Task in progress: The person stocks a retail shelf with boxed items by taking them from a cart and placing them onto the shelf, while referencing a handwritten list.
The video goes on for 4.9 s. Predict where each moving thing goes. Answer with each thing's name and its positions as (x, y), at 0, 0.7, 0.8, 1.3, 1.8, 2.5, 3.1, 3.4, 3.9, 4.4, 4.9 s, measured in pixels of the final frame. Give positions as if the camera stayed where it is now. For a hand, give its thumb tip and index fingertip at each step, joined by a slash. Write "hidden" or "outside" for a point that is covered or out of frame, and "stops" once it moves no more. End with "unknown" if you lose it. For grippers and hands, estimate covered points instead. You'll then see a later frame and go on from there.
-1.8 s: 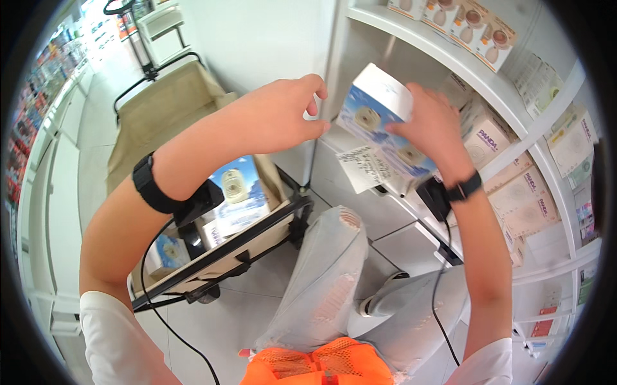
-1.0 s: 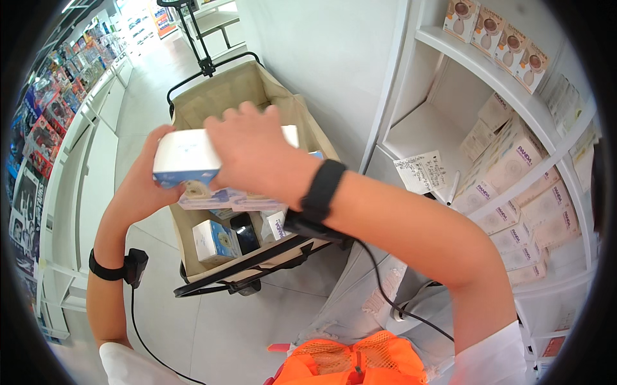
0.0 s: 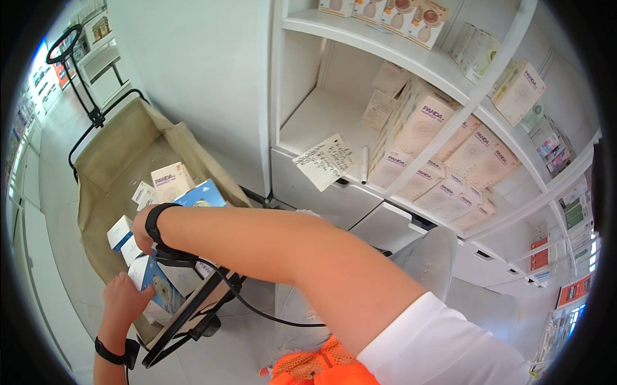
cream PANDA fan box: (390, 79) (390, 79) (390, 79) (391, 88) (386, 79) (179, 188) (144, 271) (154, 265) stops
cream PANDA fan box: hidden hidden hidden hidden (395, 83) (395, 83) hidden hidden hidden (392, 84) (364, 82)
left hand: (148, 291)/(129, 287) (172, 249)/(155, 253) (251, 193)/(232, 179) (387, 79)/(383, 59) (384, 73)/(381, 53) (162, 201)/(152, 168) (134, 270)/(117, 261) (148, 261)/(133, 245) (376, 95)/(359, 84) (402, 69)/(390, 54) (364, 70)/(353, 65)
right hand: (156, 254)/(157, 246) (362, 190)/(355, 196) (371, 186)/(363, 194) (391, 202)/(384, 205) (387, 203)/(380, 206) (356, 207)/(351, 214) (346, 189)/(338, 193) (346, 152)/(339, 142) (363, 152)/(374, 131) (366, 156)/(379, 137) (363, 151)/(374, 132)

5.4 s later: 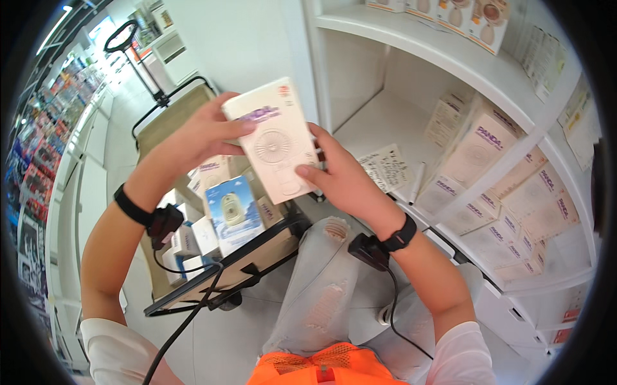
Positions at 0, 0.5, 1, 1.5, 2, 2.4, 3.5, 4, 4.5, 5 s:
cream PANDA fan box: (273, 141) (189, 226) (197, 237) stops
cream PANDA fan box: (445, 119) (445, 119) (445, 119) (445, 119) (445, 123) (441, 121) (387, 107) (383, 103) (380, 102) (386, 108)
left hand: (259, 129)/(257, 106) (173, 219)/(170, 197) (181, 222)/(178, 206) (423, 121)/(431, 97) (446, 129)/(457, 107) (443, 125)/(452, 102) (381, 114)/(399, 85) (370, 108)/(380, 77) (374, 121)/(373, 117) (374, 130)/(362, 123)
right hand: (298, 166)/(303, 127) (254, 175)/(253, 162) (370, 174)/(369, 157) (405, 168)/(431, 149) (399, 180)/(419, 157) (405, 178)/(419, 159) (394, 158)/(417, 141) (383, 146)/(403, 133) (398, 114)/(417, 96) (389, 107)/(393, 78)

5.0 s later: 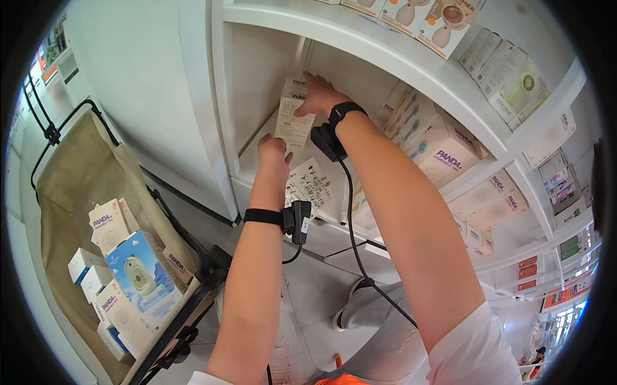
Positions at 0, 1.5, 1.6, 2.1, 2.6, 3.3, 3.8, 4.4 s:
cream PANDA fan box: (295, 116) (332, 125) (329, 125) (336, 119) (338, 116) (356, 118) (354, 115) (360, 123)
left hand: (283, 143)/(266, 134) (336, 149)/(313, 110) (335, 150)/(313, 112) (344, 150)/(315, 108) (339, 142)/(324, 119) (352, 141)/(347, 118) (349, 126)/(343, 114) (365, 142)/(360, 126)
right hand: (299, 114)/(303, 78) (335, 113)/(342, 112) (330, 122)/(341, 120) (336, 122)/(347, 113) (338, 100)/(352, 101) (357, 91)/(372, 91) (361, 96)/(367, 87) (369, 107)/(375, 107)

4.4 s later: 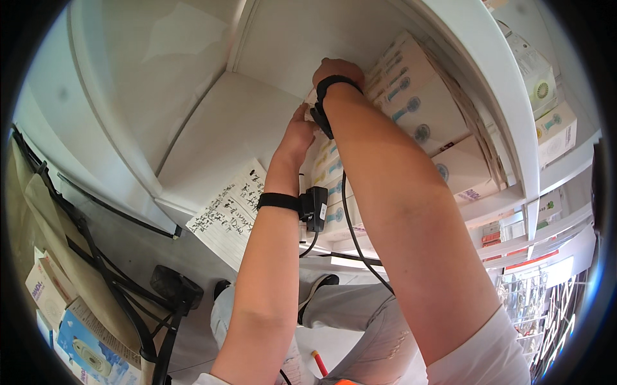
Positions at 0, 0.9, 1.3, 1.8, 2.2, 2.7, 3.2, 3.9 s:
cream PANDA fan box: (313, 104) (318, 106) (303, 117) (330, 98) stops
left hand: (317, 127)/(310, 106) (317, 129)/(313, 124) (340, 142)/(336, 145) (309, 154)/(319, 145) (311, 165)/(325, 159) (337, 174)/(341, 156) (67, 318)/(47, 282) unknown
right hand: (323, 83)/(331, 83) (342, 80)/(329, 63) (323, 83)/(324, 70) (233, 160)/(233, 102) (331, 280)/(328, 215) (372, 273)/(354, 249) (329, 351)/(300, 336) (277, 302)/(265, 290)

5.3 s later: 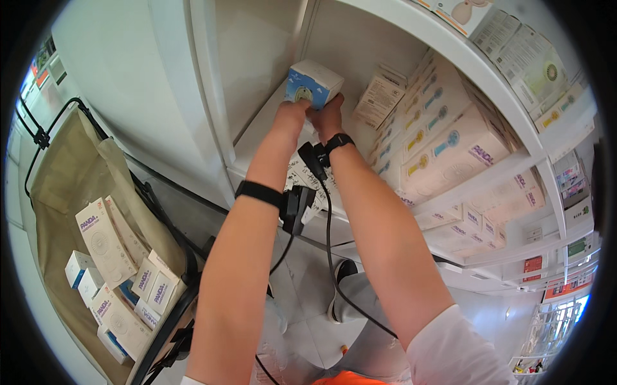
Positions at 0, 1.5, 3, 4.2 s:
blue and white fan box: (312, 89) (311, 53) stops
blue and white fan box: (113, 344) (113, 344) (55, 316) (305, 95)
left hand: (311, 97)/(307, 100) (115, 251)/(98, 251) unknown
right hand: (304, 104)/(335, 90) (278, 172)/(270, 161) (302, 223)/(294, 222) (300, 118)/(334, 90)

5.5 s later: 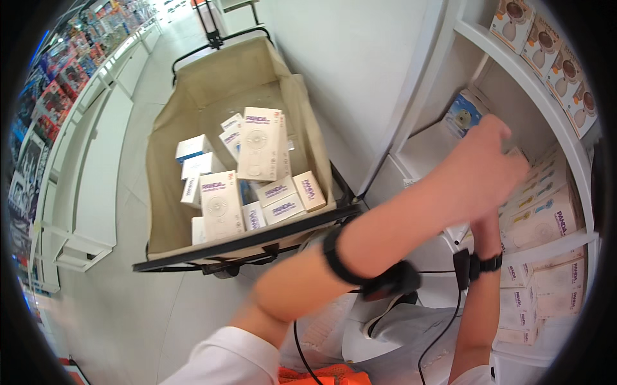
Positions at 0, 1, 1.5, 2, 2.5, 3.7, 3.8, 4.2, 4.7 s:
pair of blue and white fan boxes: (198, 159) (211, 156) (211, 161) (193, 118) (466, 186) (465, 135) (465, 137) (462, 131) (471, 127)
left hand: (511, 166)/(496, 142) (191, 179)/(212, 151) (196, 181)/(208, 152) (166, 137)/(170, 96) (378, 199)/(442, 146) (438, 139)/(476, 120) (437, 139)/(474, 119) (432, 120)/(471, 114) (437, 141)/(462, 127)
right hand: (465, 168)/(468, 152) (460, 210)/(455, 210) (453, 205)/(449, 207) (455, 207)/(449, 206) (427, 234)/(471, 172) (451, 156)/(466, 147) (453, 162)/(468, 152) (451, 157)/(465, 143) (441, 160)/(441, 147)

